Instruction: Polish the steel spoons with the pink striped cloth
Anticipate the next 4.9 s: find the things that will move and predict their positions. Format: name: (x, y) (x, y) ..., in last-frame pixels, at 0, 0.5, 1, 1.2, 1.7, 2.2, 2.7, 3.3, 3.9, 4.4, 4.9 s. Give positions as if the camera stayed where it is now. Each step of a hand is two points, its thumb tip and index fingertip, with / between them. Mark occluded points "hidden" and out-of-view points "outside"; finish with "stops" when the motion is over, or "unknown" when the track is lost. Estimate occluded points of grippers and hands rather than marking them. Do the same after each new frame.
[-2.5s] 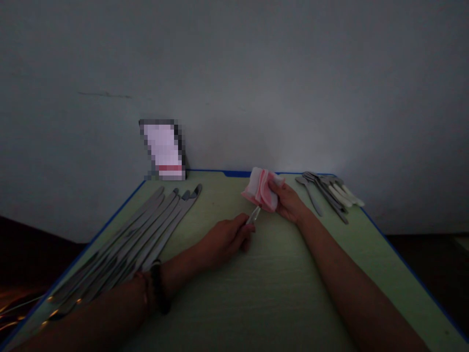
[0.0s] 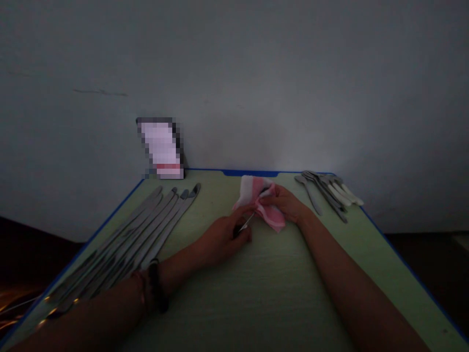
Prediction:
pink and white striped cloth: (261, 201) (255, 191) (240, 195) (243, 192) (253, 189) (249, 191) (252, 189) (247, 192) (246, 193) (250, 189) (247, 192)
long steel spoon: (254, 210) (251, 207) (245, 202) (247, 201) (256, 213) (254, 202) (254, 207) stops
left hand: (249, 232)/(258, 208) (250, 218)/(252, 226) (245, 218)/(246, 225) (248, 216)/(246, 228) (253, 239)/(252, 237) (249, 224)/(250, 228) (252, 228)/(241, 245) (253, 225)/(244, 241) (254, 229)/(245, 242) stops
right hand: (261, 204)/(260, 197) (262, 180)/(257, 184) (252, 183)/(244, 187) (255, 185)/(251, 184) (267, 179)/(258, 186) (264, 178)/(255, 181) (269, 176)/(260, 180) (257, 180)/(254, 181) (258, 180)/(253, 182) (269, 174)/(257, 178) (257, 180)/(254, 181)

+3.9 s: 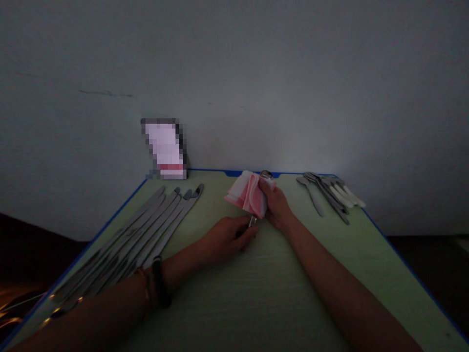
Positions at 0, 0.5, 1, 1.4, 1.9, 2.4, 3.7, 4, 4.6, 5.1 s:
pink and white striped cloth: (248, 194) (252, 190) (249, 193) (254, 189) (253, 189) (254, 191) (258, 224) (272, 224) stops
long steel spoon: (257, 205) (258, 209) (257, 206) (259, 209) (260, 210) (258, 201) (261, 214) (258, 213) (263, 212) (263, 212)
left hand: (257, 230)/(247, 243) (256, 231)/(248, 243) (256, 232)/(247, 244) (255, 233)/(247, 243) (256, 236)/(249, 247) (254, 222)/(247, 237) (237, 199)/(239, 212) (238, 203)/(236, 204) (242, 206)/(242, 190) (244, 208)/(244, 190)
right hand: (260, 181)/(255, 183) (272, 176)/(259, 179) (259, 181)/(257, 181) (266, 177)/(260, 179) (266, 177)/(259, 180) (266, 177)/(261, 182) (245, 211)/(247, 219) (259, 212)/(256, 217) stops

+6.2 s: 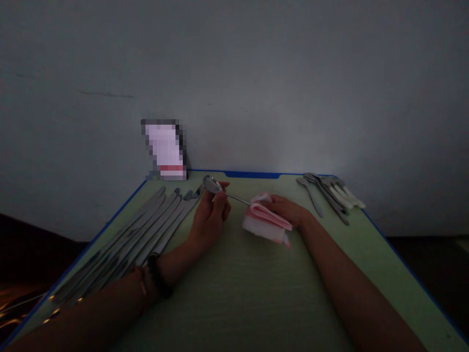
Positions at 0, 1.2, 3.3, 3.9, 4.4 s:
pink and white striped cloth: (267, 219) (263, 217) (253, 202) (252, 192) (248, 195)
long steel spoon: (236, 198) (228, 197) (243, 221) (244, 213) (249, 204)
left hand: (226, 193)/(231, 188) (228, 193)/(232, 198) (249, 212)/(246, 229) (251, 221)/(253, 231) (248, 216)/(251, 228)
right hand: (257, 205)/(257, 212) (258, 196)/(255, 204) (258, 198)/(251, 200) (264, 193)/(259, 187) (254, 192)/(252, 191)

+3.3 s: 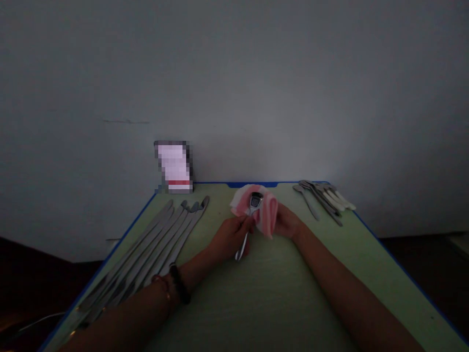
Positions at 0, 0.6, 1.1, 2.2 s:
pink and white striped cloth: (256, 209) (254, 201) (251, 204) (250, 201)
long steel spoon: (248, 227) (249, 220) (253, 211) (257, 204)
right hand: (260, 205)/(254, 208) (265, 201)/(260, 195) (257, 200)/(255, 199) (259, 194)/(253, 201)

